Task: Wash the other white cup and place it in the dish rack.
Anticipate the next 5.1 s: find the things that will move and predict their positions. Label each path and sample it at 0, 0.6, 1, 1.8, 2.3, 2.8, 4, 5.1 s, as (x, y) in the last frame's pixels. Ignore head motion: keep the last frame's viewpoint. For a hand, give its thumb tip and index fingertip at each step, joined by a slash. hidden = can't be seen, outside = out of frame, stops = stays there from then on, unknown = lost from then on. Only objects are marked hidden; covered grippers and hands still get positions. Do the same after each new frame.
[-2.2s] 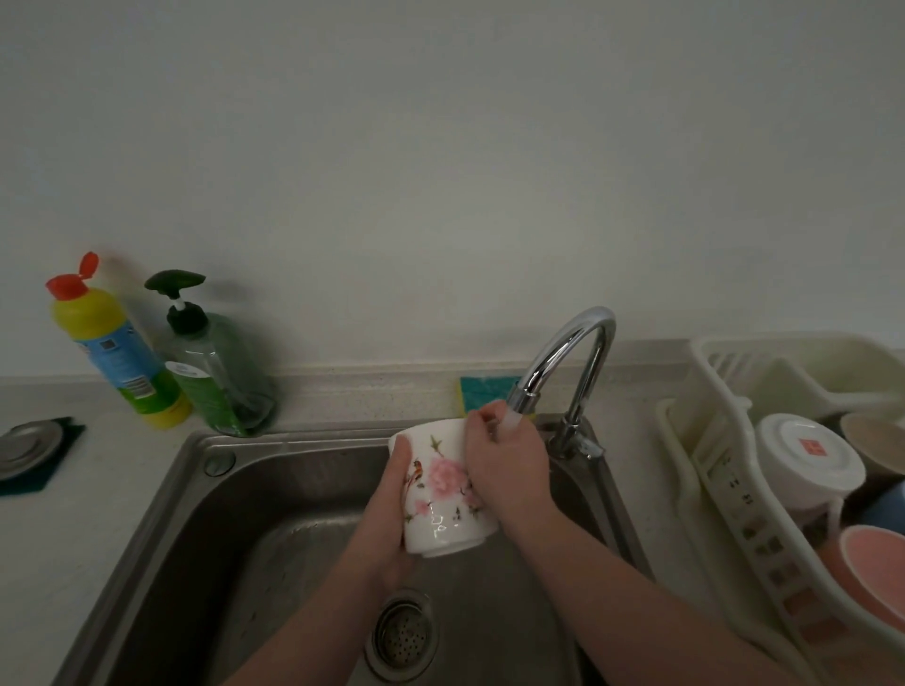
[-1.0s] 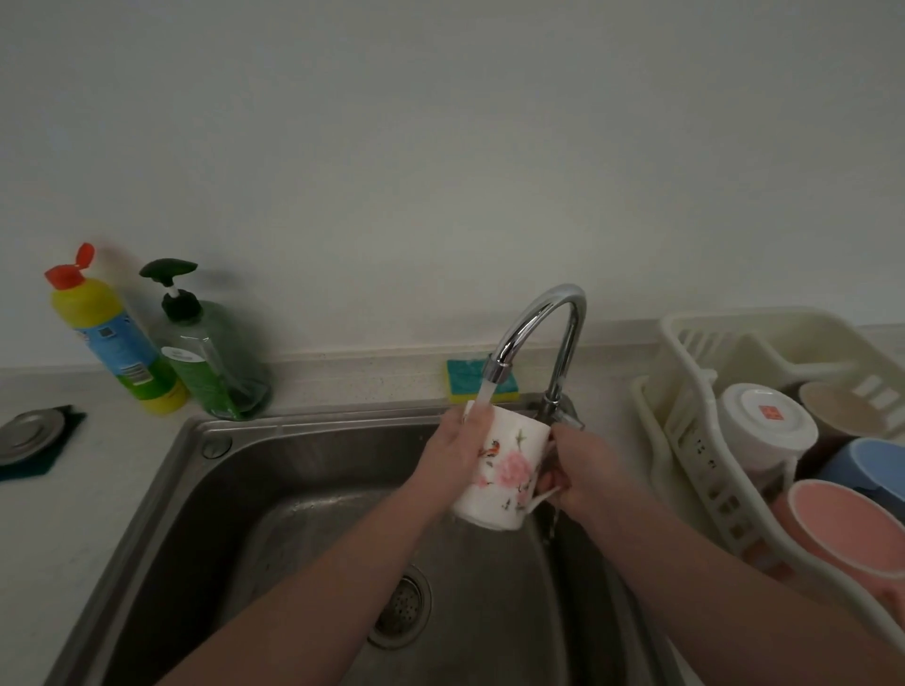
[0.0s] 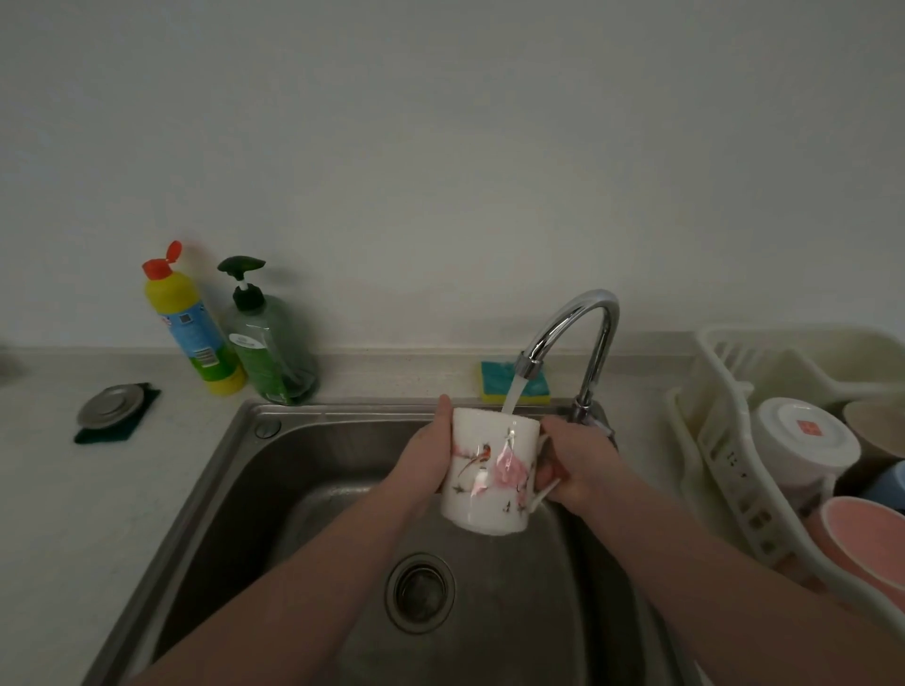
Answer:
white mug with pink flower pattern: (491, 471) (508, 478) (551, 438) (499, 431) (485, 447) (511, 455) (471, 441) (493, 425)
left hand: (446, 395)/(477, 440) (435, 426)/(438, 449) (424, 438)/(418, 452) (449, 387)/(481, 407) (509, 445)/(474, 405) (527, 430)/(521, 434) (494, 476)/(459, 403) (507, 434)/(482, 402)
right hand: (535, 432)/(529, 437) (513, 414)/(523, 435) (492, 465)/(492, 449) (525, 374)/(546, 399) (521, 412)/(511, 418) (534, 399)/(534, 397) (506, 419)/(497, 427) (535, 412)/(538, 432)

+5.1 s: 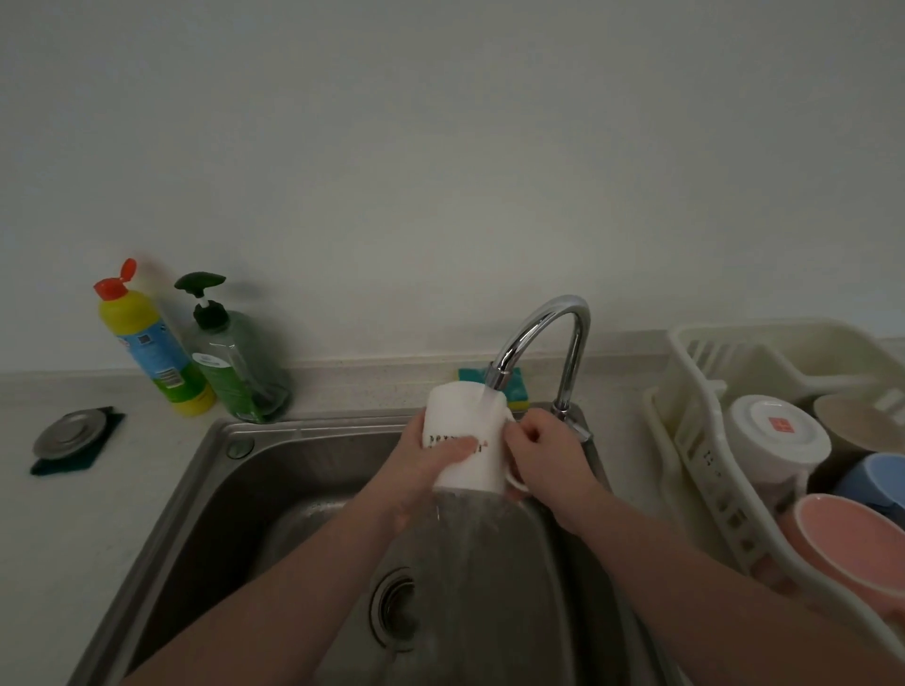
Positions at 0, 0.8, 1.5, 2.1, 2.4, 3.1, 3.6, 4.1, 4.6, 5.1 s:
white mug with pink flower pattern: (467, 437) (463, 447) (467, 451) (457, 451) (447, 476) (452, 503) (554, 473) outside outside outside
left hand: (479, 447)/(457, 413) (485, 477)/(458, 407) (486, 486)/(459, 411) (476, 499)/(443, 404) (463, 529)/(431, 425) (468, 559)/(428, 447) (579, 530)/(534, 405) outside outside outside
right hand: (508, 422)/(512, 442) (553, 465)/(546, 474) (565, 431)/(561, 426) (509, 461)/(496, 450) (500, 481)/(491, 478) (510, 510)/(508, 510) (626, 486)/(619, 475) outside outside outside

